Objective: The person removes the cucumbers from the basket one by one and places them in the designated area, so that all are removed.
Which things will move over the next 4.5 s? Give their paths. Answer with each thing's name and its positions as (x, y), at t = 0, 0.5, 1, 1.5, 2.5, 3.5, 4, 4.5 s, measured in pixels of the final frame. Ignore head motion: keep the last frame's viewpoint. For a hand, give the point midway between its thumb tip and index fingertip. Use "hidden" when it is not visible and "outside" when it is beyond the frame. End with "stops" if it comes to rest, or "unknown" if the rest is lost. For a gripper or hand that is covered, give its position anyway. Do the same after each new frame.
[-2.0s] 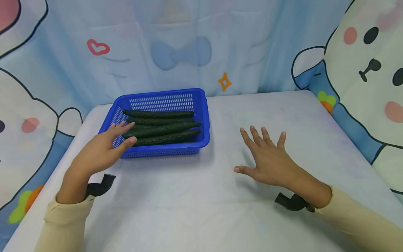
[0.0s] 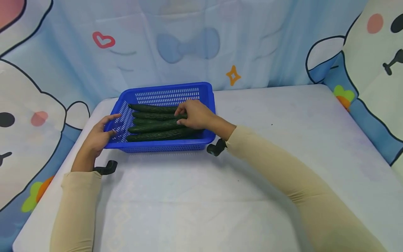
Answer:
dark green cucumber: (166, 125) (166, 125) (165, 125) (165, 125) (166, 124) (167, 120) (164, 118) (165, 116)
right hand: (188, 120) (189, 123) (190, 122) (189, 119) (185, 119) (187, 116) (187, 115) (189, 111)

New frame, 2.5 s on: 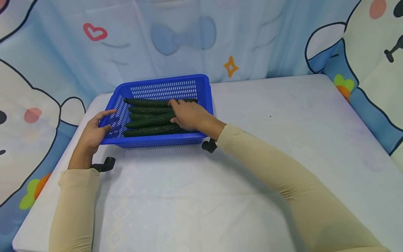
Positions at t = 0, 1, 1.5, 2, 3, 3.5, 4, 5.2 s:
dark green cucumber: (163, 119) (163, 115) (161, 113) (161, 111) (169, 103) (190, 95) (209, 91) (245, 81)
right hand: (182, 114) (184, 110) (184, 109) (186, 105) (201, 97) (222, 92) (239, 89) (277, 81)

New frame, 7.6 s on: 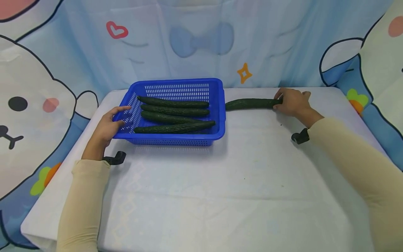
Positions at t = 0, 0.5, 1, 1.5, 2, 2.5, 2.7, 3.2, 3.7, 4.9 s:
right hand: (285, 103) (263, 97) (223, 117) (200, 131) (196, 128) (197, 127) (197, 127) (196, 127) (195, 126) (191, 123)

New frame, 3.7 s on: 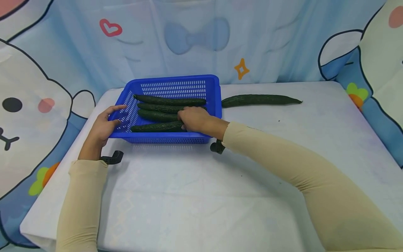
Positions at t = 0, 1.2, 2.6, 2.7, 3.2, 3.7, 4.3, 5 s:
dark green cucumber: (172, 126) (171, 122) (172, 120) (173, 119) (175, 118) (173, 115) (174, 108) (181, 108)
right hand: (192, 124) (187, 121) (186, 118) (186, 117) (189, 114) (189, 111) (192, 104) (201, 104)

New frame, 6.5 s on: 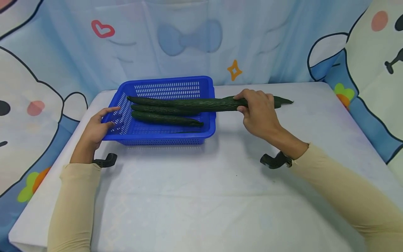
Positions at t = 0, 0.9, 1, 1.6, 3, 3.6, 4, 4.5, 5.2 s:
dark green cucumber: (227, 104) (260, 103) (266, 103) (270, 102) (256, 107) stops
right hand: (247, 104) (279, 102) (284, 102) (288, 102) (271, 106) (270, 106) (270, 106) (270, 106) (219, 111)

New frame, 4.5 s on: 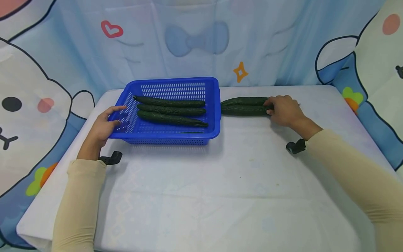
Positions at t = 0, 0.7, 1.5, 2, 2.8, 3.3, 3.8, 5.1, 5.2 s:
dark green cucumber: (181, 133) (181, 133) hidden hidden hidden hidden (177, 132) (171, 131) (171, 131)
right hand: (275, 108) (224, 112) (186, 129) (189, 132) (190, 135) (190, 135) (190, 134) (189, 131) (189, 130)

